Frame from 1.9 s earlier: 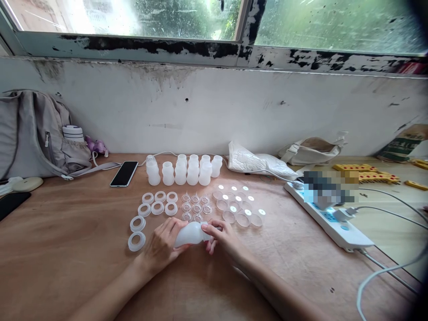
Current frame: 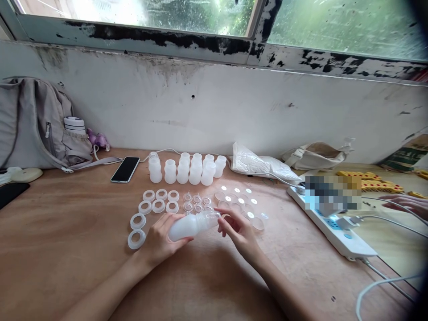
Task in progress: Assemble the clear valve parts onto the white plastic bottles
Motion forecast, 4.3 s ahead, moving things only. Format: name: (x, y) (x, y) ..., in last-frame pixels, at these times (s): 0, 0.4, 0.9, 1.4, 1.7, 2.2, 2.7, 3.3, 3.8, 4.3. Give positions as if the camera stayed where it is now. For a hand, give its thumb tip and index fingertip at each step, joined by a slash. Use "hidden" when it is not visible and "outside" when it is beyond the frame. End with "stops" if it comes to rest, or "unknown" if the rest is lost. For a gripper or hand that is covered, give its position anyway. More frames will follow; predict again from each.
white plastic bottle with collar and teat: (187, 227) (187, 230) (196, 250) (197, 254) (198, 244) (191, 233) (189, 236) (187, 178) (168, 153) hidden
clear dome cap: (212, 217) (210, 224) (223, 252) (222, 256) (226, 243) (194, 220) (191, 222) (185, 157) (168, 142) hidden
left hand: (190, 236)/(187, 218) (189, 240)/(187, 222) (195, 261)/(197, 240) (195, 263)/(197, 242) (200, 258)/(196, 230) (198, 254)/(188, 227) (185, 233)/(179, 207) (190, 150)/(189, 145) (172, 137)/(170, 136) unknown
right hand: (220, 218)/(215, 211) (217, 221)/(214, 220) (216, 218)/(207, 238) (211, 224)/(211, 244) (223, 212)/(211, 231) (225, 214)/(212, 216) (223, 212)/(215, 211) (219, 214)/(213, 214) (219, 215)/(213, 215) (215, 217)/(210, 219)

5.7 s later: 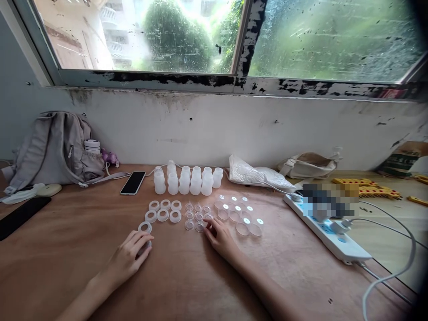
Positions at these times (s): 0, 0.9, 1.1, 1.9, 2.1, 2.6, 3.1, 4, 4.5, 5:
white screw collar ring: (142, 244) (196, 231) (195, 234) (200, 238) (200, 236) (199, 242) (199, 243) (198, 235) stops
clear silicone teat valve: (200, 226) (206, 233) (202, 235) (201, 238) (200, 237) (199, 241) (199, 242) (199, 238) stops
left hand: (149, 246)/(156, 240) (199, 237)/(199, 223) (200, 238)/(200, 225) (200, 245)/(198, 232) (198, 243)/(198, 230) (197, 236)/(198, 234) (199, 236)/(197, 239) (198, 238)/(198, 232) stops
right hand: (204, 229)/(201, 222) (206, 234)/(202, 227) (206, 242)/(199, 230) (208, 233)/(204, 225) (202, 233)/(199, 230) (199, 234)/(197, 235) (198, 235)/(199, 239) (199, 236)/(200, 234) stops

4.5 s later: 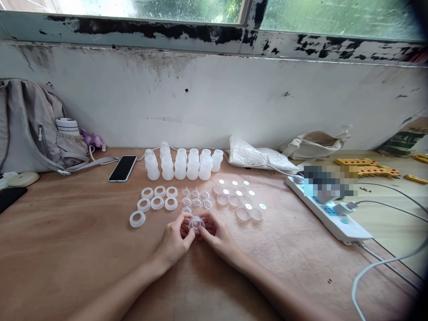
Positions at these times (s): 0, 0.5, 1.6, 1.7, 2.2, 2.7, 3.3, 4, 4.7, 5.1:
white screw collar ring: (196, 224) (195, 224) (195, 225) (195, 225) (197, 226) (197, 232) (196, 223) stops
left hand: (195, 229)/(196, 221) (194, 229)/(194, 220) (195, 230)/(195, 223) (195, 230)/(195, 224) (196, 224)/(197, 223) (195, 227)/(195, 230) (196, 226)/(196, 219) (194, 227)/(195, 221) (194, 230)/(194, 224) (195, 226)/(195, 221)
right hand: (197, 226)/(197, 221) (197, 226)/(197, 221) (197, 228)/(197, 224) (197, 229)/(197, 224) (198, 223)/(198, 223) (196, 225)/(200, 230) (197, 225)/(198, 221) (196, 225)/(197, 222) (195, 227)/(198, 225) (196, 225)/(198, 222)

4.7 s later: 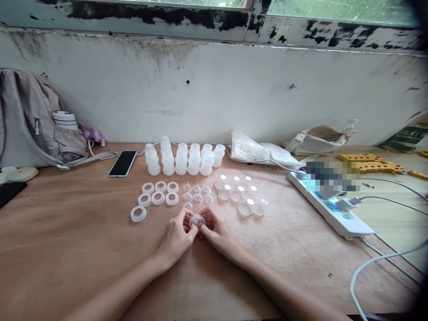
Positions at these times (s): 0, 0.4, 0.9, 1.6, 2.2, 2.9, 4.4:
left hand: (196, 225)/(196, 219) (197, 221)/(196, 215) (195, 220)/(195, 222) (195, 220)/(197, 217) (195, 217)/(196, 212) (197, 220)/(199, 219) (200, 234)/(201, 221)
right hand: (197, 222)/(199, 220) (198, 220)/(199, 216) (198, 220)/(200, 223) (197, 222)/(202, 221) (202, 215)/(196, 206) (202, 216)/(206, 228) (203, 219)/(213, 232)

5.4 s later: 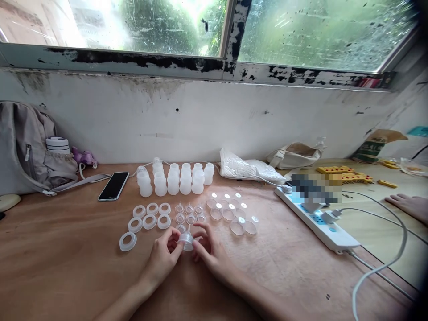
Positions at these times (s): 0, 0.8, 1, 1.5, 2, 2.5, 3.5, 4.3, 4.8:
white screw collar ring: (187, 242) (190, 243) (188, 241) (194, 237) (198, 232) (198, 233) (199, 234) (197, 245) (196, 244)
clear silicone teat valve: (188, 234) (190, 237) (189, 233) (199, 233) (203, 229) (203, 231) (206, 230) (204, 243) (203, 241)
white plastic bottle: (160, 185) (160, 185) (160, 185) (160, 185) (159, 186) (159, 237) (181, 246) (178, 256) (176, 251)
left hand: (186, 240)/(182, 242) (190, 249)/(190, 245) (185, 242)/(186, 239) (174, 223)/(178, 211) (159, 184)/(160, 182) (151, 233)/(158, 229) (181, 257)/(182, 236) (174, 264)/(181, 245) (175, 263)/(180, 240)
right hand: (195, 240)/(194, 228) (196, 247)/(195, 246) (193, 250)/(193, 228) (200, 232)/(199, 229) (202, 227)/(202, 226) (202, 229)/(202, 226) (208, 232)/(207, 226) (202, 236)/(205, 246) (202, 240)/(201, 239)

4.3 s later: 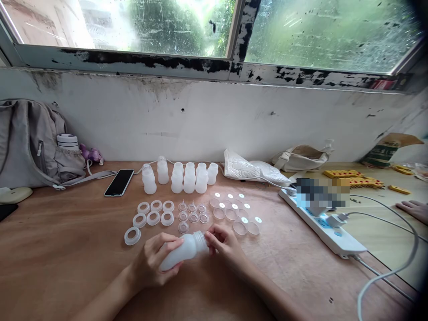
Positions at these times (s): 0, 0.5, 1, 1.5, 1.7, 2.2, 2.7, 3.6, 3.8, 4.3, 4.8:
white screw collar ring: (199, 242) (198, 240) (199, 242) (202, 238) (202, 238) (202, 238) (197, 236) (192, 229) (193, 230) (198, 241) (203, 254)
clear silicone teat valve: (207, 240) (205, 238) (206, 241) (210, 235) (210, 235) (210, 236) (205, 232) (200, 227) (202, 228) (207, 240) (211, 251)
white plastic bottle: (181, 251) (179, 247) (180, 248) (184, 247) (185, 249) (188, 248) (182, 244) (175, 236) (175, 237) (178, 246) (183, 259)
clear dome cap: (239, 229) (239, 229) (239, 229) (239, 229) (239, 229) (239, 229) (240, 226) (209, 224) (205, 228) (208, 240) (212, 252)
left hand: (176, 259)/(184, 241) (178, 258)/(183, 236) (178, 256)/(184, 235) (187, 258)/(190, 238) (185, 258)/(189, 236) (183, 255)/(188, 236) (179, 253)/(182, 233) (175, 243)/(174, 230) (175, 244)/(174, 231) (176, 253)/(177, 238) (178, 269)/(182, 252)
right hand: (205, 233)/(208, 243) (204, 237)/(203, 236) (204, 235)/(211, 248) (204, 242)/(198, 228) (203, 242)/(199, 230) (202, 239)/(198, 229) (239, 217)/(233, 215) (217, 216)/(213, 217) (212, 220)/(208, 222) (205, 225)/(205, 235) (209, 229)/(209, 247)

